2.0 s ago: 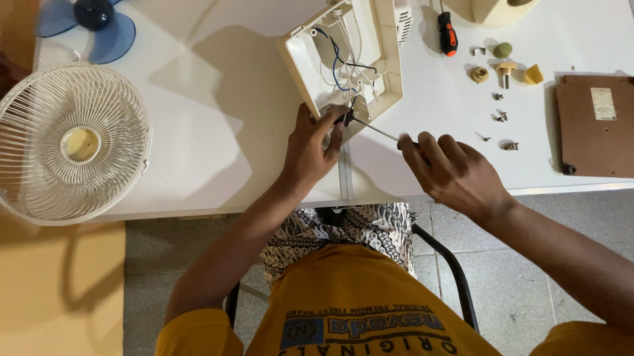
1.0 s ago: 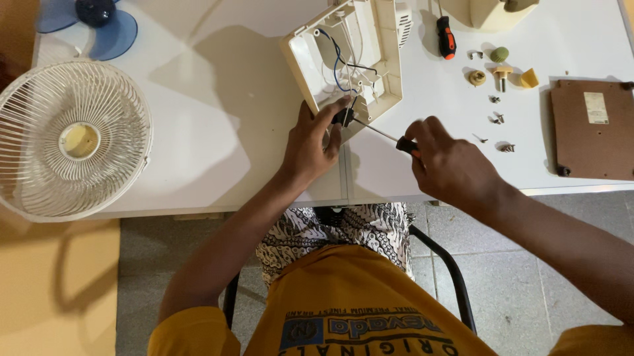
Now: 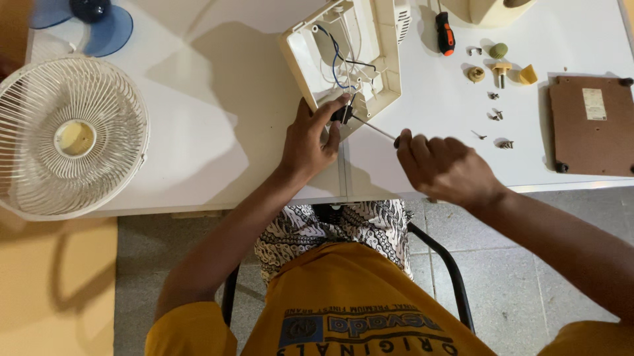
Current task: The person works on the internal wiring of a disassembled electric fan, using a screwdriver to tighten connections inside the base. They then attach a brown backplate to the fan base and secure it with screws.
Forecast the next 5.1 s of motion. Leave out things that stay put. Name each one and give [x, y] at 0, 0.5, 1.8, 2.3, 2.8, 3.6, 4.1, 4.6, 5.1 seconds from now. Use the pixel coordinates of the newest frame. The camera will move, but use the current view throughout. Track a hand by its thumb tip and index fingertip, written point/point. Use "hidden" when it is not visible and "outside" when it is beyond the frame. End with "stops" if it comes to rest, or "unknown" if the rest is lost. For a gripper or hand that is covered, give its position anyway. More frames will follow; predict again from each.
cream plastic fan base with wiring: [344, 56] [340, 57] [339, 56] [343, 59] [341, 59] [343, 59] [333, 67] [338, 64] [338, 64]
black and orange screwdriver: [398, 141] [399, 141] [398, 138] [404, 142] [401, 136] [402, 143] [429, 138] [438, 81] [434, 40]
left hand: [334, 122]/[346, 94] [333, 123]/[344, 93] [331, 126]/[344, 95] [336, 129]/[349, 97] [335, 128]/[343, 94] [332, 132]/[345, 92] [315, 129]/[313, 84] [427, 162]/[426, 115] [464, 109]/[429, 69]
right hand: [415, 151]/[414, 134] [404, 146]/[414, 122] [408, 155]/[405, 129] [408, 156]/[418, 133] [422, 139]/[408, 124] [406, 140]/[411, 154] [444, 156]/[434, 127] [431, 105]/[447, 76] [420, 64]/[436, 45]

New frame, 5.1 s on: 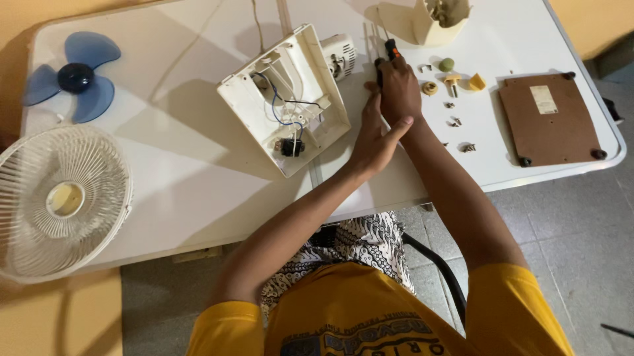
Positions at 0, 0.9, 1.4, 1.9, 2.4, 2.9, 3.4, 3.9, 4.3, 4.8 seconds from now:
cream plastic fan base with wiring: [285, 101] [285, 101] [285, 101] [285, 101] [290, 100] [302, 95] stops
small metal screw: hidden [462, 139] [417, 124] [311, 143] [298, 146] [295, 146] hidden hidden hidden hidden
left hand: [409, 120]/[376, 89] [452, 135]/[454, 134] [414, 124]/[420, 127] [275, 154]/[218, 127] [289, 155]/[264, 129] [306, 153]/[284, 136] [304, 151]/[285, 138] [308, 151]/[284, 136] [310, 156]/[283, 134] [311, 157]/[285, 137]
right hand: [369, 85]/[380, 67] [469, 144]/[469, 138] [424, 127]/[428, 122] [318, 146]/[315, 139] [304, 151]/[302, 142] [303, 152]/[299, 142] [302, 151]/[297, 144] [299, 146]/[301, 145] stops

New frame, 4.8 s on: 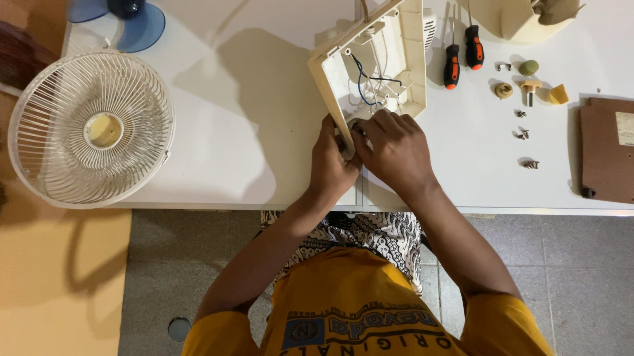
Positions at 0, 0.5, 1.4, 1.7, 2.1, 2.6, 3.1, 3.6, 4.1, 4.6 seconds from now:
cream plastic fan base with wiring: [371, 71] [384, 79] [380, 78] [380, 78] [380, 78] [372, 71] stops
black and orange screwdriver: [453, 49] [453, 49] [497, 82] [493, 156] [444, 162] [423, 150] [423, 149] [421, 151] [402, 167] [409, 152]
left hand: [365, 144]/[344, 118] [392, 151]/[366, 117] [477, 119]/[501, 76] [462, 144]/[490, 138] [408, 147]/[412, 119] [366, 145]/[343, 115] [366, 141]/[349, 120] [364, 140]/[349, 120] stops
right hand: [358, 132]/[363, 132] [454, 90]/[460, 97] [497, 99]/[508, 85] [528, 171]/[524, 155] [458, 174]/[473, 158] [437, 161]/[445, 149] [436, 161]/[446, 151] [433, 163]/[443, 153] [419, 189]/[409, 181] [431, 172]/[442, 158]

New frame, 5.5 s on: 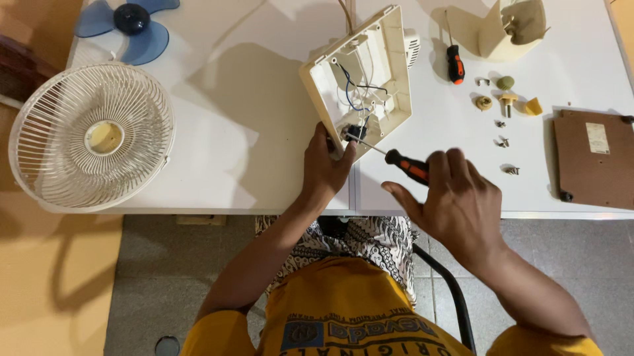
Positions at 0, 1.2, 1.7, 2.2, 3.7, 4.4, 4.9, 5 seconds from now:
right hand: [399, 179]/[433, 171] [412, 172]/[429, 158] [408, 175]/[417, 156] [407, 178]/[413, 171] [407, 166]/[418, 161] [406, 170]/[413, 169] [415, 170]/[406, 151] [413, 170]/[406, 151]

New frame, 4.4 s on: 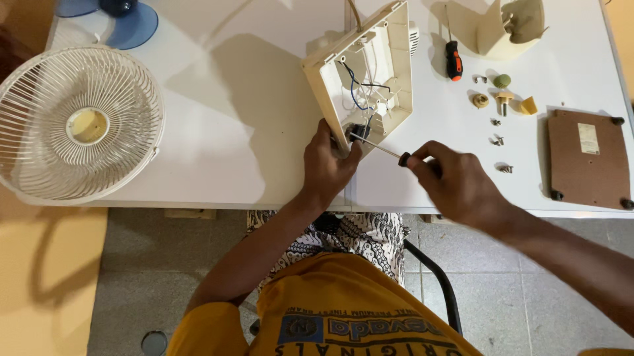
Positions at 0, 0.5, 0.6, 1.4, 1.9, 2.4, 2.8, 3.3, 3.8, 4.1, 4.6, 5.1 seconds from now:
right hand: [410, 168]/[416, 166] [421, 168]/[412, 149] [418, 168]/[412, 148] [419, 175]/[412, 148] [416, 172]/[411, 145] [402, 172]/[412, 166] [408, 176]/[414, 146] [414, 181]/[416, 158] [418, 170]/[417, 148] [417, 172]/[415, 147] [408, 178]/[415, 173] [409, 162]/[402, 185]

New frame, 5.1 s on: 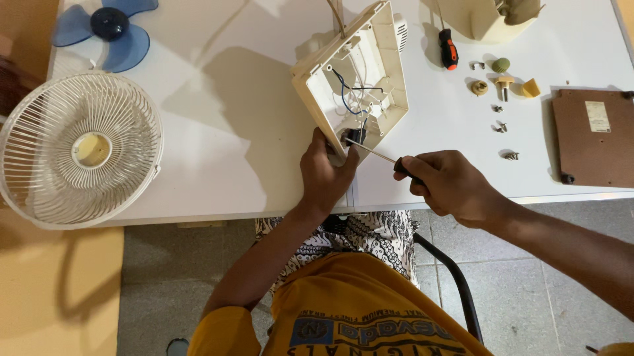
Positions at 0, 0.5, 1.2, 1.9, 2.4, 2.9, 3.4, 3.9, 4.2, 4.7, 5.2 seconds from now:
cream plastic fan base with wiring: [354, 79] [352, 81] [352, 81] [315, 80] stops
black and orange screwdriver: [400, 165] [395, 157] [397, 158] [453, 99] [433, 52] [434, 43] [429, 46] [432, 52] [441, 50] [450, 52] [450, 52]
black and orange screwdriver: [445, 36] [445, 36] [445, 36] [445, 36] [445, 36] [454, 41] [450, 48] [450, 53] [459, 50] [468, 54] [468, 54]
left hand: [356, 145]/[338, 132] [355, 147]/[337, 133] [352, 148]/[339, 131] [297, 122]/[258, 79] [460, 103]/[450, 78] [449, 70]/[446, 59] [443, 77]/[445, 57] [442, 78]/[443, 58] [447, 96]/[457, 69] [556, 154]/[567, 137] [578, 177]/[575, 131]
right hand: [404, 159]/[399, 182] [407, 169]/[407, 155] [394, 164]/[411, 161] [447, 125]/[462, 92] [432, 72]/[443, 61] [437, 62]/[443, 50] [453, 71]/[453, 66] [448, 76]/[451, 67] [456, 84]/[460, 68] [609, 141]/[615, 133] [617, 179]/[628, 178]

